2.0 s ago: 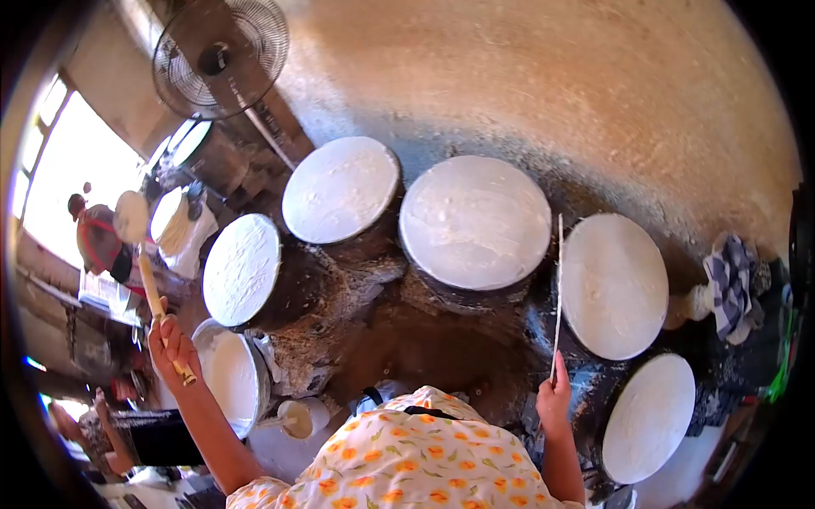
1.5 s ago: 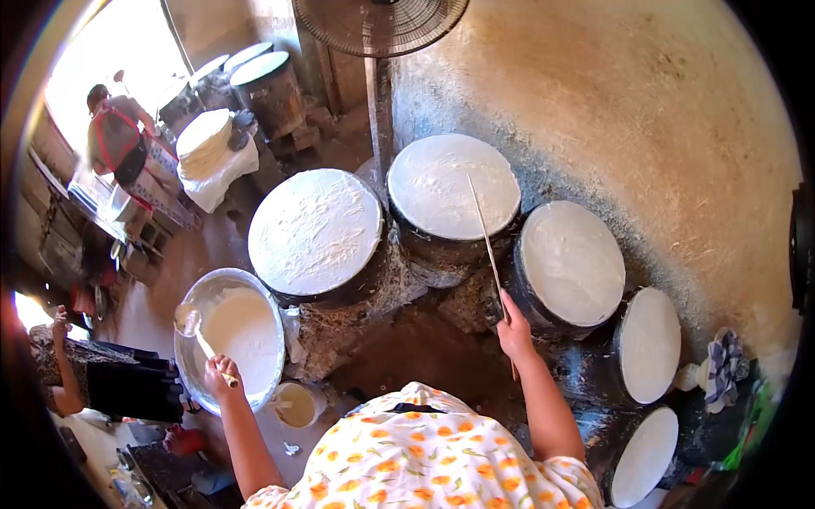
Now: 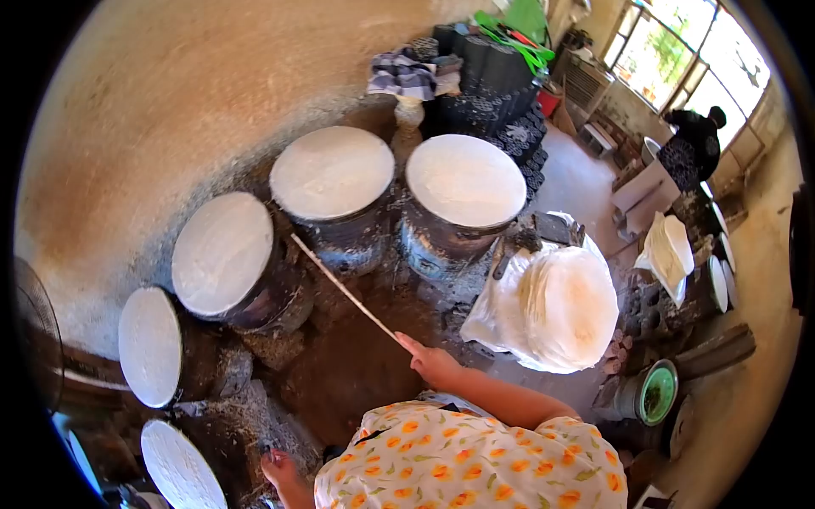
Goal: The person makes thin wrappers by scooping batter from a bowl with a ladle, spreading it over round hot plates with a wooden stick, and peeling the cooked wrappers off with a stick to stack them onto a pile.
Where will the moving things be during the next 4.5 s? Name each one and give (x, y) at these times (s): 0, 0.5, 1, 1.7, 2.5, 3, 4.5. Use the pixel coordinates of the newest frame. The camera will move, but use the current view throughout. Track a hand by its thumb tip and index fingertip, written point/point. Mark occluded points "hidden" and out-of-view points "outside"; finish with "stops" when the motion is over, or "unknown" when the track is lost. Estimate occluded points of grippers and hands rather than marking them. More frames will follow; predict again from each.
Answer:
long flat wooden stick: (353, 296) (534, 265) (520, 263) (481, 172) (460, 223) (535, 292) (503, 289)
left hand: (261, 452)/(264, 451) (313, 374)/(315, 374) (357, 298)/(356, 299) (322, 308)/(321, 309) (346, 307)/(346, 306) (391, 292)/(391, 293) (440, 201)/(445, 194)
right hand: (416, 363)/(401, 332) (538, 312)/(544, 282) (530, 318)/(532, 288) (492, 205)/(494, 199) (500, 284)/(489, 256) (541, 341)/(544, 314) (519, 354)/(519, 329)

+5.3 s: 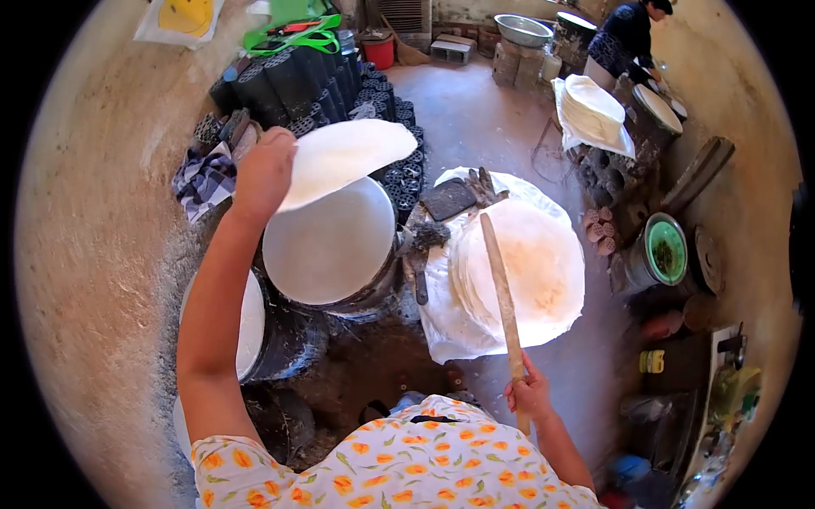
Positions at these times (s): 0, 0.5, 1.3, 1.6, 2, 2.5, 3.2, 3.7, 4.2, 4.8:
long flat wooden stick: (507, 318) (584, 339) (499, 272) (387, 320) (309, 471) outside outside outside outside outside
thin round white wrapper: (341, 158) (522, 252) (516, 271) stops
left hand: (290, 145)/(287, 146) (478, 160)/(476, 156) (387, 350)/(392, 349) (382, 496)/(375, 491) outside outside outside unknown
right hand: (513, 385)/(520, 352) (566, 389)/(582, 363) (532, 333)/(525, 301) (457, 354)/(430, 333) (384, 460)/(354, 463) outside outside outside outside outside

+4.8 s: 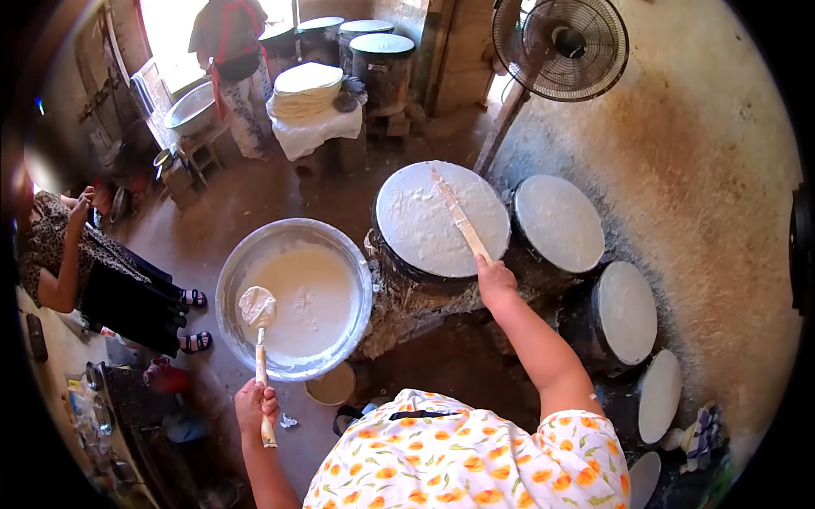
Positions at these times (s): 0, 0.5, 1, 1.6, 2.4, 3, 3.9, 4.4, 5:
metal ladle with wooden handle: (260, 358) (286, 298) (606, 280) (696, 457) (675, 492) (691, 479) (687, 461) (698, 453) (695, 452)
long flat wooden stick: (463, 225) (453, 239) (598, 324) (655, 486) outside outside (636, 492) (641, 482) (634, 488)
left hand: (260, 383)/(263, 382) (281, 326)/(285, 331) (556, 298)/(557, 304) (681, 459)/(682, 460) (672, 478)/(673, 484) (684, 473)/(682, 478) (678, 455)/(676, 460) (690, 445)/(686, 451) (685, 445)/(681, 449)
right hand: (488, 271)/(485, 260) (481, 301)/(470, 278) (576, 415)/(591, 393) outside/(630, 505) outside outside (608, 503)/(620, 501) (614, 499)/(625, 494) outside

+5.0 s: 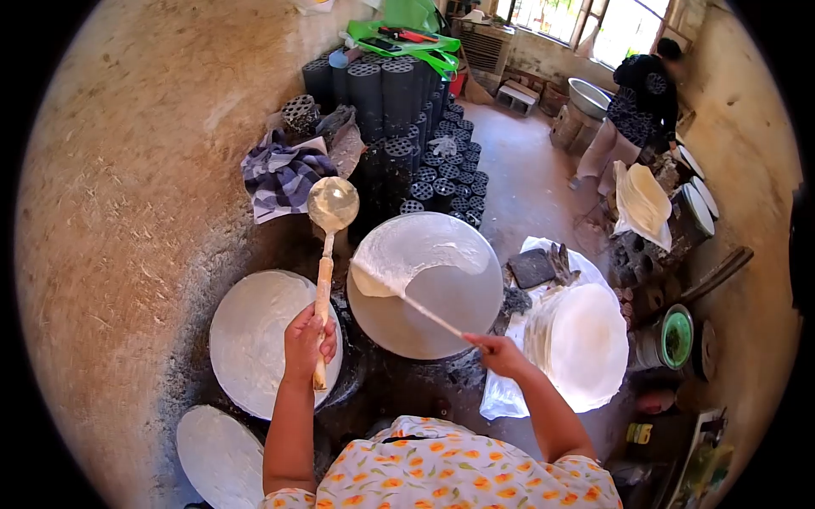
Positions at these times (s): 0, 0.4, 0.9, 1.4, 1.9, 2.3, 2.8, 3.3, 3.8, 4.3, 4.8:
metal ladle with wooden handle: (325, 277) (322, 294) (330, 308) (346, 333) (353, 350) (306, 380) (291, 387) (323, 373) (350, 358) (348, 357) (364, 357)
long flat wooden stick: (420, 309) (422, 310) (430, 324) (465, 325) (463, 356) (451, 358) (445, 370) (438, 382) (467, 346) (465, 267) (506, 283)
left hand: (321, 315)/(330, 303) (322, 333)/(328, 318) (332, 345)/(338, 330) (352, 372)/(354, 354) (354, 387)/(360, 369) (306, 412)/(315, 395) (290, 420)/(301, 405) (319, 407)/(329, 392) (346, 396)/(353, 378) (350, 400)/(355, 384) (362, 398)/(368, 383)
right hand: (488, 353)/(467, 334) (491, 337)/(467, 325) (510, 336)/(487, 331) (529, 348)/(505, 340) (526, 392)/(513, 381) (494, 420)/(476, 403) (476, 437)/(462, 418) (480, 436)/(471, 419) (507, 403)/(494, 389) (506, 323)/(497, 308) (521, 351)/(518, 323)

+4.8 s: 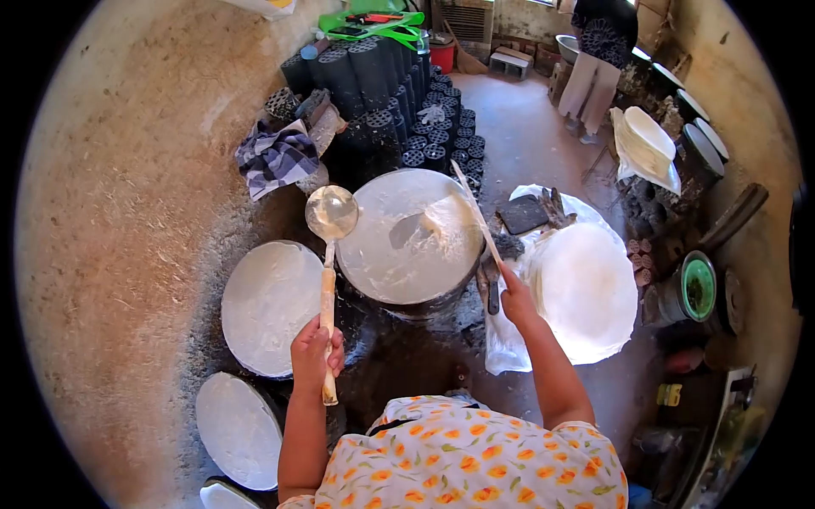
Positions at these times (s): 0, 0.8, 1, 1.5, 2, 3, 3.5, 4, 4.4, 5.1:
metal ladle with wooden handle: (327, 290) (331, 301) (323, 306) (314, 307) (338, 311) (279, 334) (259, 346) (213, 390) outside outside
long flat wooden stick: (481, 223) (427, 255) (436, 256) (405, 248) (401, 291) (434, 270) (388, 294) (452, 301) (336, 316) outside
left hand: (325, 328)/(334, 316) (329, 332)/(340, 324) (324, 335)/(333, 331) (318, 330)/(326, 333) (345, 328)/(349, 333) (280, 366)/(293, 354) (259, 376)/(273, 364) (220, 416)/(229, 400) outside outside
right hand: (507, 293)/(499, 263) (466, 295)/(450, 272) (468, 323)/(457, 297) (455, 298)/(435, 275) (445, 349)/(428, 320) (465, 345)/(453, 318) (442, 351)/(424, 325) (473, 350)/(464, 321) (390, 339)/(362, 325) outside

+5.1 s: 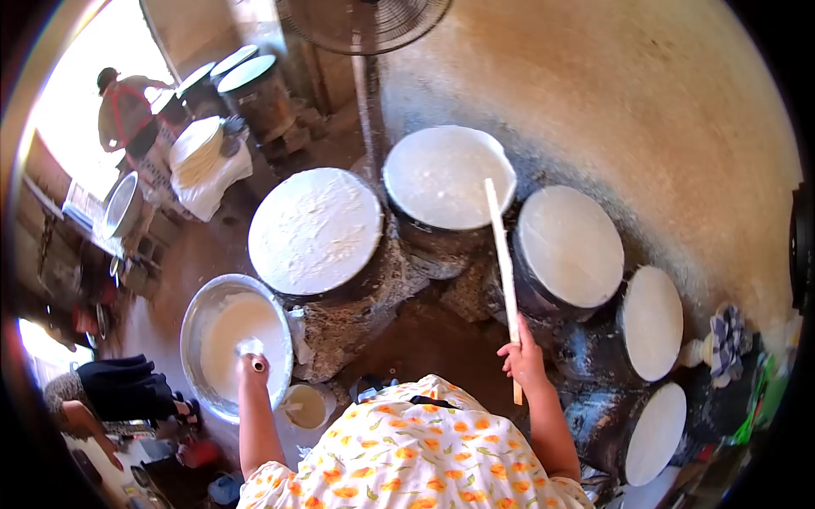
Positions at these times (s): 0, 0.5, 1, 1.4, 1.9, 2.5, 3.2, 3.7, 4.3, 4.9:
metal ladle with wooden handle: (253, 355) (280, 373) (281, 373) (277, 368) (276, 375) stops
long flat wooden stick: (506, 288) (341, 246) (371, 270) (357, 251) (336, 203) (320, 284) (327, 207) (425, 265) (425, 271) (431, 319)
left hand: (248, 352)/(250, 352) (280, 369)/(280, 368) (279, 374)/(278, 371) (287, 366)/(286, 363) (279, 388)/(277, 384) (288, 374)/(287, 370) (290, 374)/(287, 368) (300, 363)/(299, 357) (309, 356)/(310, 351) (319, 329)/(317, 322)
right hand: (513, 341)/(513, 321) (396, 297)/(374, 277) (401, 309)/(394, 300) (415, 298)/(389, 278) (364, 233)/(362, 222) (394, 316)/(364, 302) (355, 237)/(353, 229) (452, 309)/(445, 279) (457, 320)/(448, 289) (482, 371)/(468, 343)

